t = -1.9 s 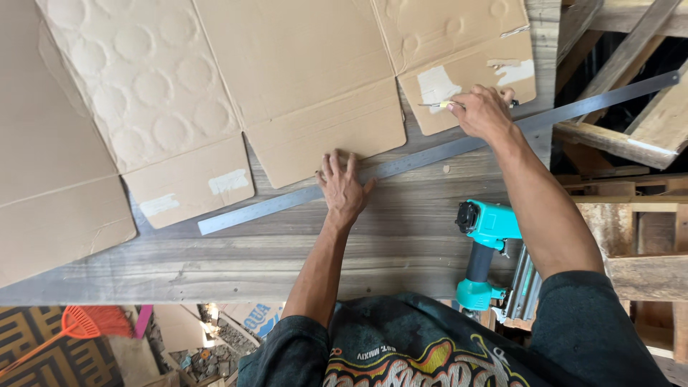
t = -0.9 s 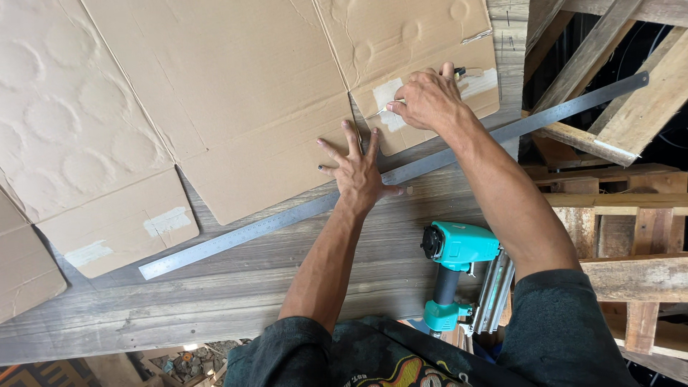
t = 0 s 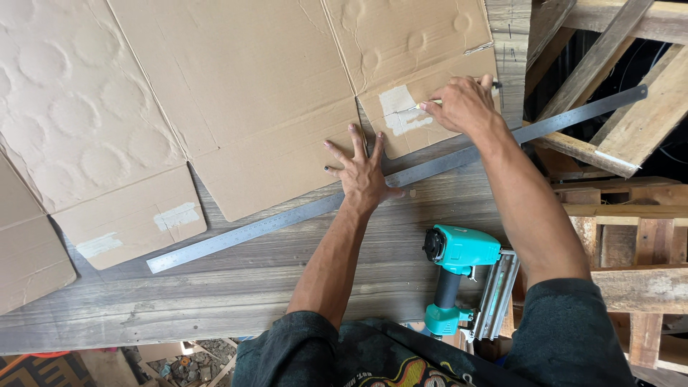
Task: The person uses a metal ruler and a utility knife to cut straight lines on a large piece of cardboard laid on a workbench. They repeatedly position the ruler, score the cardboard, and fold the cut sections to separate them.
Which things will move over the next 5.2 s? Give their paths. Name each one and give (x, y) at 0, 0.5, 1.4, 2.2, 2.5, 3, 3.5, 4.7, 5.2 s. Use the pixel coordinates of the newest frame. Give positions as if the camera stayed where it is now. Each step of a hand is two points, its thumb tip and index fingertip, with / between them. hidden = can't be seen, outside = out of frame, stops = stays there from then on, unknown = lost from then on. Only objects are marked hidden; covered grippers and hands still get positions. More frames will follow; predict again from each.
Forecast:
large flattened cardboard box: (140, 75) (140, 75) (162, 89) (142, 70) (139, 42) (133, 52) (138, 55) (176, 85) (166, 120)
yellow and black utility knife: (457, 97) (359, 155) (291, 256) stops
left hand: (407, 197)/(380, 136) (370, 192)/(343, 157) (243, 205)/(229, 193) (203, 150)/(206, 152) (197, 132)/(188, 132) (240, 173)/(217, 143) (225, 161)/(207, 130) (213, 222)/(179, 196) (153, 233)/(110, 232)
right hand: (427, 105)/(433, 103) (355, 157)/(366, 148) (284, 211)/(302, 197) (284, 143)/(275, 115) (279, 87)/(280, 86) (251, 161)/(270, 119) (272, 152)/(264, 104) (285, 174)/(292, 134) (213, 222)/(221, 179)

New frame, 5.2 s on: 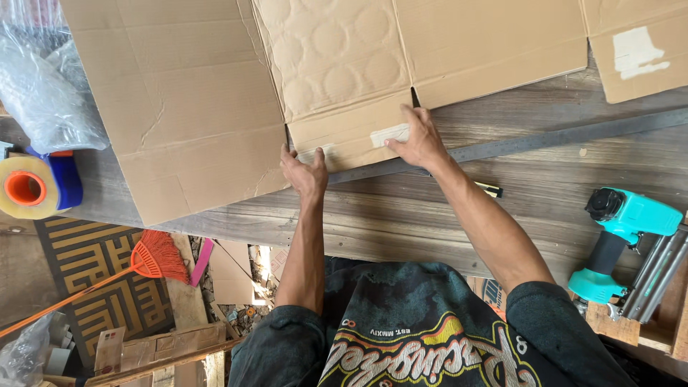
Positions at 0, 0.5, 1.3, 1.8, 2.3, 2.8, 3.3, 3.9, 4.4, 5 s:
large flattened cardboard box: (355, 54) (371, 47) (382, 33) (385, 26) (389, 24) (392, 25) (386, 36) (380, 43) (383, 43) (381, 35)
left hand: (320, 153)/(285, 145) (333, 157)/(312, 147) (383, 155)/(365, 119) (376, 119)/(358, 111) (371, 108)/(353, 107) (357, 106)/(361, 106) (373, 141)/(361, 113) (381, 145)/(361, 112) (382, 144)/(361, 110) unknown
right hand: (388, 144)/(402, 107) (406, 154)/(407, 143) (390, 131)/(383, 119) (385, 114)/(380, 118) (413, 122)/(428, 98) (415, 95)/(414, 87) (402, 131)/(406, 117) (381, 147)/(402, 108) stops

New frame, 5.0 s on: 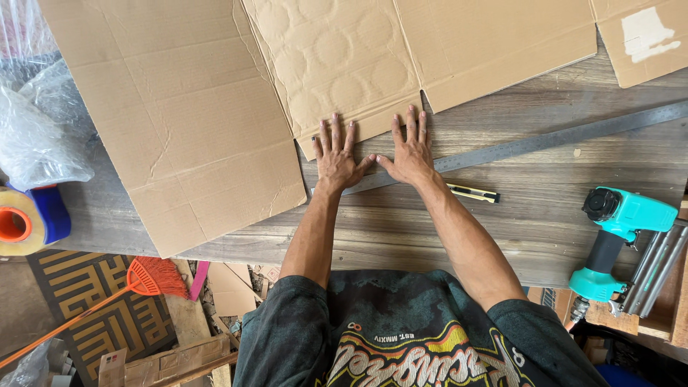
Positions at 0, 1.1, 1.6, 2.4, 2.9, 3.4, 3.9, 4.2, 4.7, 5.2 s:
large flattened cardboard box: (371, 48) (383, 28) (381, 28) (375, 25) stops
right hand: (377, 160)/(395, 118) (436, 113)/(468, 96) (404, 115)/(433, 80) (397, 131)/(427, 91) (397, 130)/(427, 90) (408, 124)/(437, 90) (409, 125)/(429, 97) (409, 124)/(427, 99) (409, 125)/(427, 100) (390, 148)/(424, 95)

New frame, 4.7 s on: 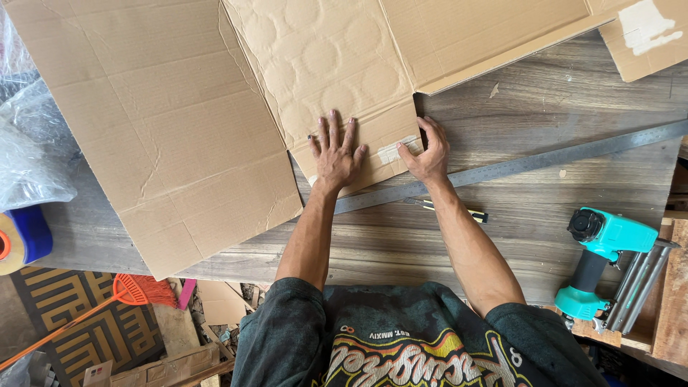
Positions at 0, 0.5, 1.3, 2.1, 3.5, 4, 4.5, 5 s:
large flattened cardboard box: (365, 48) (365, 48) (357, 57) (356, 25) (340, 74) (343, 88) (376, 104) (355, 125)
long metal ruler: (537, 161) (537, 161) (537, 161) (555, 176) (512, 192) (500, 198) (517, 209) (511, 230)
yellow and black utility knife: (471, 214) (471, 214) (471, 214) (431, 227) (424, 224) (417, 226) (427, 244) (435, 271)
left hand: (366, 147)/(354, 119) (366, 147)/(354, 119) (330, 169)/(305, 145) (341, 233)/(327, 213) (238, 236)/(204, 248) (231, 241)/(190, 235) (266, 257)/(259, 255) (241, 221)/(246, 223)
right hand: (400, 145)/(418, 120) (380, 168)/(414, 117) (402, 187)/(427, 139) (395, 218)/(399, 193) (375, 200)/(402, 201) (372, 204)/(400, 205) (377, 221)/(406, 220) (383, 254)/(413, 243)

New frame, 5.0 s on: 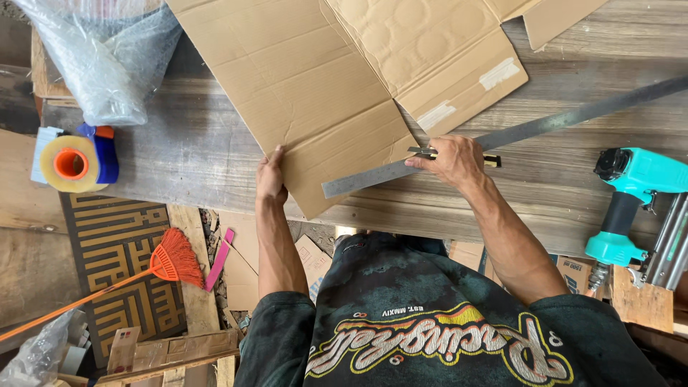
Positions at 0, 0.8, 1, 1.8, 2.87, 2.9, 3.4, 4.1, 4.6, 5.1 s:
large flattened cardboard box: (387, 54) (383, 107) (383, 112) (336, 135) (420, 164) (420, 164) (419, 102) (409, 93) (436, 92) (409, 64)
long metal ruler: (532, 128) (574, 199) (586, 203) (599, 198) (567, 194) (564, 193) (513, 167) (428, 195) (396, 174) (390, 183)
yellow and black utility knife: (457, 157) (493, 246) (502, 250) (521, 241) (483, 215) (480, 211) (428, 158) (402, 160) (399, 160) (393, 155)
left hand: (282, 142)/(286, 147) (327, 178)/(323, 171) (327, 196)/(319, 197) (343, 220)/(347, 210) (391, 242)/(378, 232) (381, 237)/(370, 230) (285, 149)/(271, 146) (292, 97)/(277, 93) (318, 70)/(315, 79) (316, 63)/(311, 80)
right hand: (409, 162)/(437, 159) (427, 251)/(455, 235) (434, 254)/(462, 236) (449, 243)/(479, 227) (420, 211)/(454, 207) (419, 209)/(452, 205) (372, 156)/(403, 162) (369, 137)/(387, 158) (390, 143)/(397, 170) (382, 137)/(395, 165)

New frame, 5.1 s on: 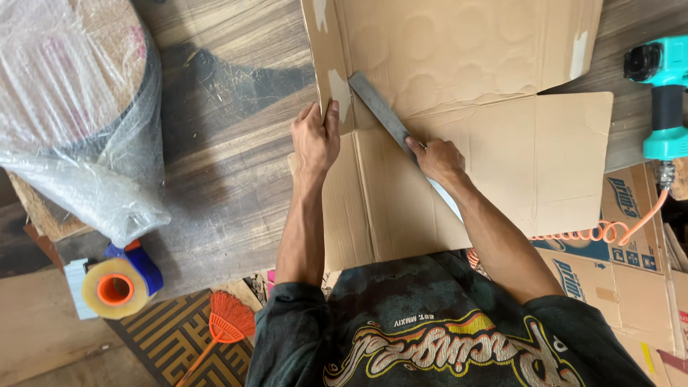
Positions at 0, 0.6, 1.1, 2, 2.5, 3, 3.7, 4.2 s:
large flattened cardboard box: (451, 75) (360, 92) (385, 92) (427, 57) outside outside outside outside
long metal ruler: (435, 181) (369, 174) (364, 151) (417, 159) (411, 150) (381, 134) (367, 115) (310, 140)
yellow and black utility knife: (430, 154) (360, 156) (405, 161) (424, 150) (406, 123) (342, 63) (320, 15) (252, 64)
left hand: (333, 104)/(332, 121) (243, 180)/(241, 182) (289, 176)/(290, 181) (229, 40)/(237, 52) (213, 37)/(228, 42) (202, 16)/(226, 27) (221, 28)/(204, 12) (188, 108)/(162, 99)
right hand: (408, 139)/(426, 158) (336, 152)/(360, 161) (368, 146)/(390, 157) (401, 136)/(421, 158) (388, 109)/(404, 138) (315, 54)/(340, 84) outside/(315, 34) (225, 60)/(247, 82)

